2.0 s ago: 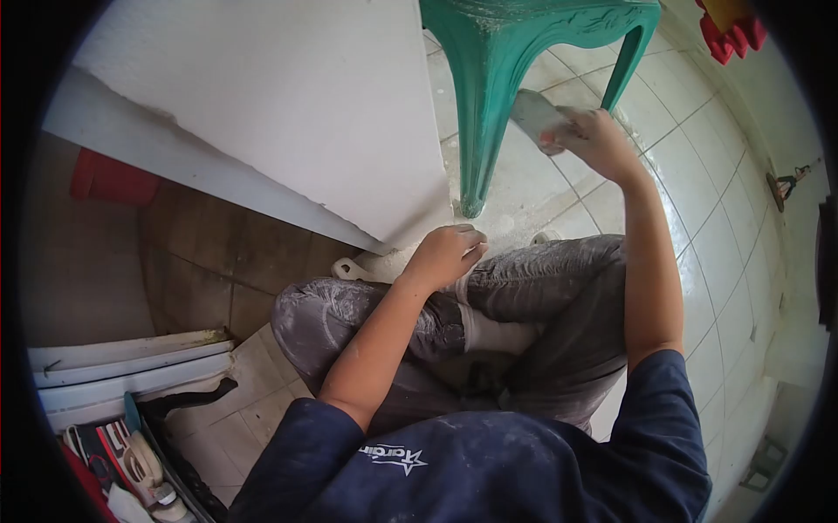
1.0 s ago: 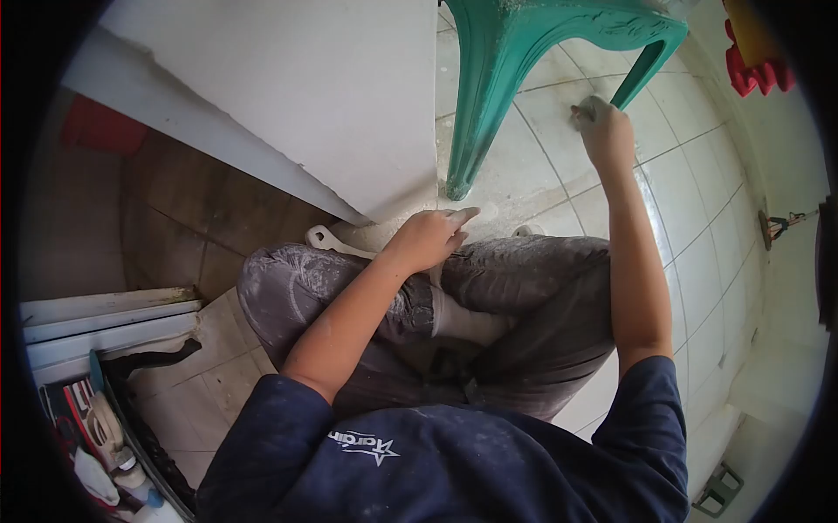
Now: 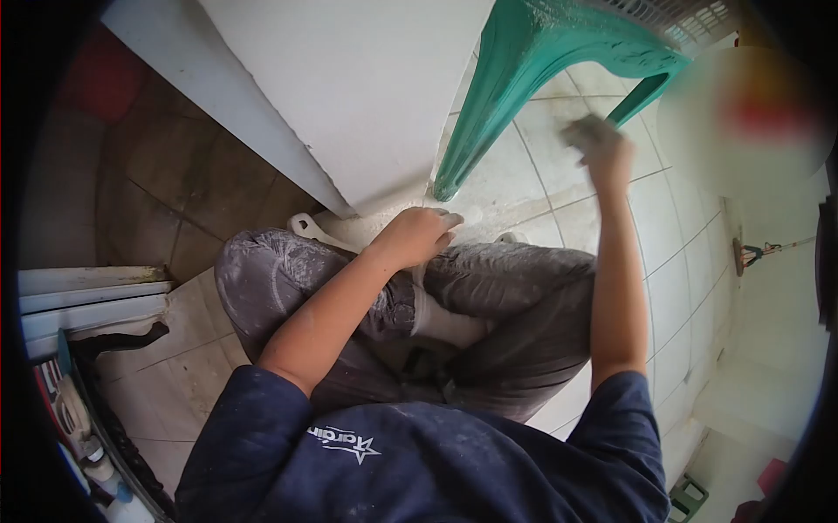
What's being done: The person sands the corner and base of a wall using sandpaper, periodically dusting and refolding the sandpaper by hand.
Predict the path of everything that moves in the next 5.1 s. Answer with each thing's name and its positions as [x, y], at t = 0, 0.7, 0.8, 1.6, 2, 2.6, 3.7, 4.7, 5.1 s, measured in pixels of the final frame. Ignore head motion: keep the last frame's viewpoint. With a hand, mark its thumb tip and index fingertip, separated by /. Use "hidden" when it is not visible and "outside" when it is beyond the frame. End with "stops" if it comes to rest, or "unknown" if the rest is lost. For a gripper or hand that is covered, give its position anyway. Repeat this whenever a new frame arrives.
dusty grey sandpaper sheet: [581, 132] [527, 137] [472, 214] [575, 127] [482, 215] [454, 184] [548, 129] [576, 126] [496, 204]
left hand: [453, 236]/[458, 222] [456, 233]/[462, 224] [449, 236]/[455, 228] [446, 229]/[450, 217] [474, 230]/[469, 180] [457, 214]/[458, 173] [451, 224]/[445, 214] [441, 219]/[434, 210] [446, 176]/[471, 194]
right hand: [570, 136]/[557, 129] [541, 150]/[529, 146] [510, 186]/[498, 188] [577, 144]/[573, 139] [511, 222]/[503, 207] [474, 217]/[461, 193] [578, 139]/[567, 134] [583, 147]/[573, 133] [528, 197]/[519, 189]

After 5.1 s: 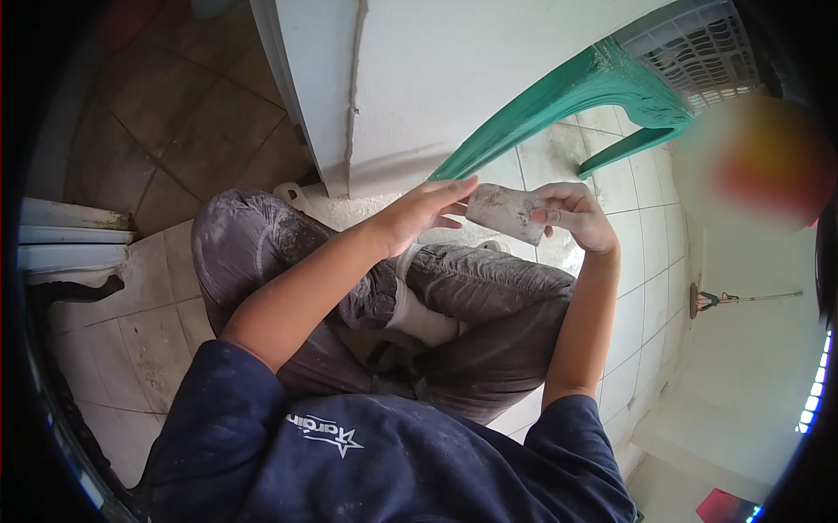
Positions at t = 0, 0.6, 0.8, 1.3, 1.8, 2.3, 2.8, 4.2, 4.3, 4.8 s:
dusty grey sandpaper sheet: [505, 213] [482, 197] [486, 196] [451, 201] [521, 172] [601, 160] [540, 158] [491, 156] [575, 145] [589, 156]
left hand: [470, 176]/[481, 198] [468, 193]/[475, 169] [468, 194]/[477, 162] [424, 218]/[455, 175] [463, 190]/[456, 170] [459, 210]/[461, 193] [446, 224]/[442, 199] stops
right hand: [537, 214]/[529, 204] [495, 216]/[483, 181] [495, 205]/[488, 169] [455, 200]/[454, 187] [546, 184]/[541, 158] [595, 163]/[596, 152] [537, 169]/[536, 149] [519, 174]/[513, 159] [577, 158]/[579, 148] [576, 155]/[576, 146]

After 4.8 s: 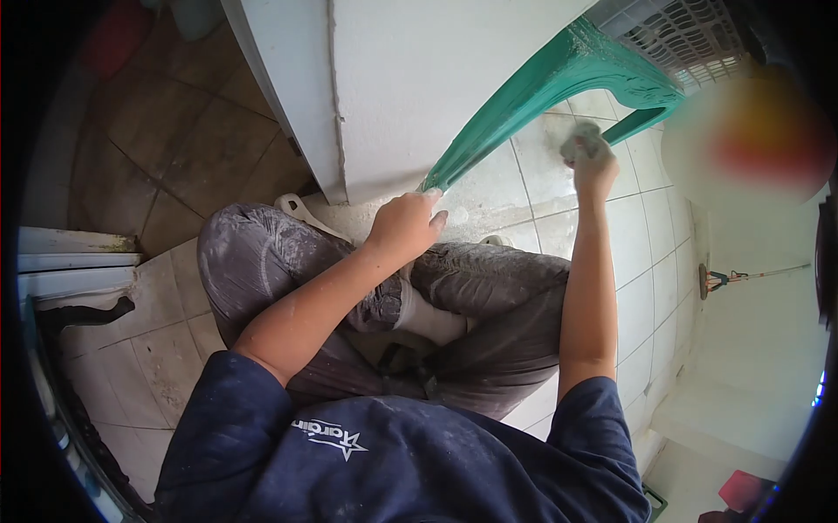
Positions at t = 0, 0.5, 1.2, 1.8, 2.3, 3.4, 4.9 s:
dusty grey sandpaper sheet: [581, 143] [544, 144] [547, 141] [479, 202] [469, 232] [550, 129] [568, 125]
left hand: [443, 216]/[437, 197] [443, 216]/[437, 195] [443, 216]/[434, 203] [467, 200]/[466, 199] [447, 217]/[449, 220] [454, 228]/[460, 231] [448, 233]/[456, 232]
right hand: [568, 142]/[568, 133] [538, 152]/[535, 137] [548, 139]/[547, 127] [499, 225]/[490, 215] [495, 226]/[483, 200] [560, 138]/[561, 142] [577, 144]/[576, 138]

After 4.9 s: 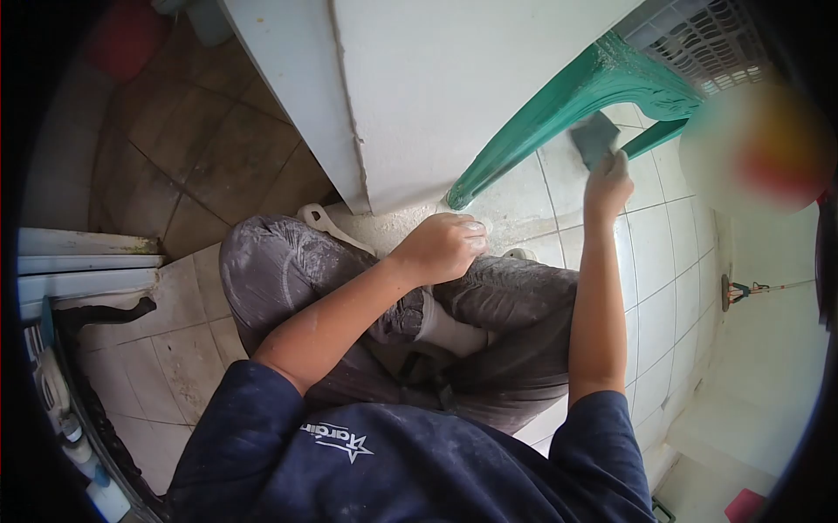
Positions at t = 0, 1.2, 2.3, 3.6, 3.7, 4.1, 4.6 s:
dusty grey sandpaper sheet: [593, 139] [582, 131] [510, 150] [558, 154] [580, 143] [591, 133] [540, 150]
right hand: [602, 158]/[602, 152] [590, 150]/[592, 146] [525, 177]/[525, 164] [547, 160]/[548, 156] [582, 156]/[584, 155] [585, 152]/[589, 150] [522, 178]/[521, 166]

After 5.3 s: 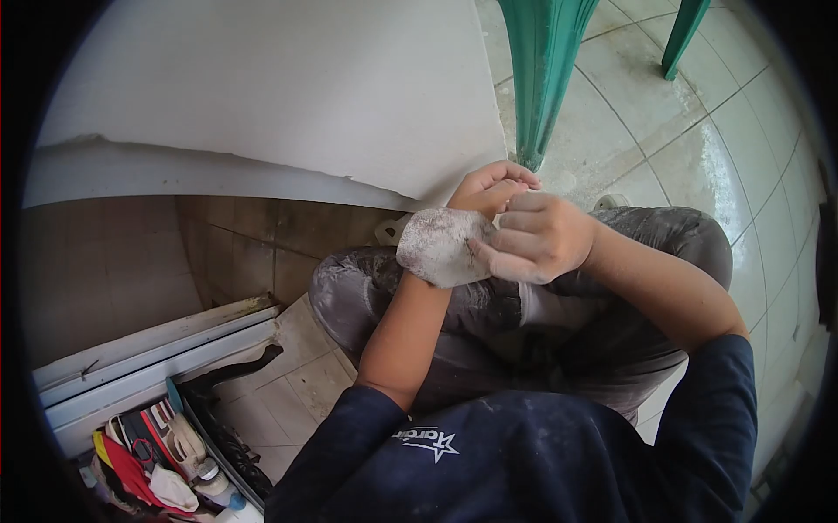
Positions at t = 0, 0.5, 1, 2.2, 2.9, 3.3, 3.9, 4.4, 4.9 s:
dusty grey sandpaper sheet: [445, 247] [517, 174] [507, 147] [616, 60] [606, 56] [600, 46] [652, 47] [617, 82] [534, 169]
left hand: [519, 186]/[535, 185] [470, 142]/[521, 139] [517, 165]/[516, 135] [546, 194]/[542, 184] [547, 196]/[541, 185] [550, 201]/[544, 188] [553, 208]/[546, 194] [551, 191]/[548, 181] [521, 186]/[521, 171]
right hand: [497, 251]/[482, 240] [581, 156]/[550, 147] [556, 223]/[548, 186] [616, 78]/[600, 77] [628, 68]/[611, 63] [616, 80]/[590, 77] [665, 64]/[657, 57] [653, 111]/[651, 128] [585, 201]/[551, 169]

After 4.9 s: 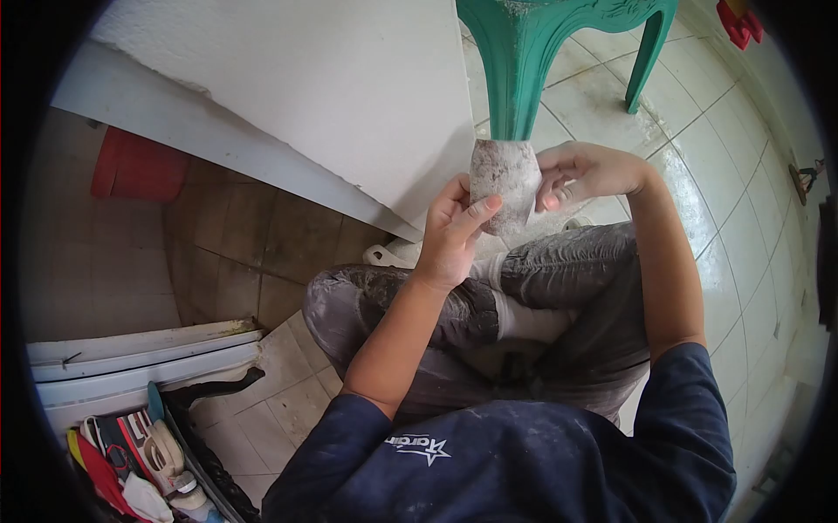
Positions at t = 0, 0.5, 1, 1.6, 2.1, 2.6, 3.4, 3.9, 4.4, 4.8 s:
dusty grey sandpaper sheet: [504, 184] [499, 224] [494, 215] [450, 214] stops
left hand: [495, 196]/[494, 187] [498, 238]/[495, 218] [418, 257]/[427, 246] [438, 247]/[445, 244] [458, 271]/[462, 271] [469, 276]/[474, 272] [451, 238]/[444, 233] [452, 239]/[440, 232] [468, 253]/[456, 248] [467, 250]/[454, 253]
right hand: [545, 205]/[518, 187] [518, 252]/[505, 234] [505, 222]/[504, 219] [450, 206]/[441, 199] [449, 216]/[446, 217] [449, 216]/[452, 212] [446, 216]/[448, 211] [447, 213]/[451, 216] [458, 212]/[459, 212] [458, 212]/[458, 214]

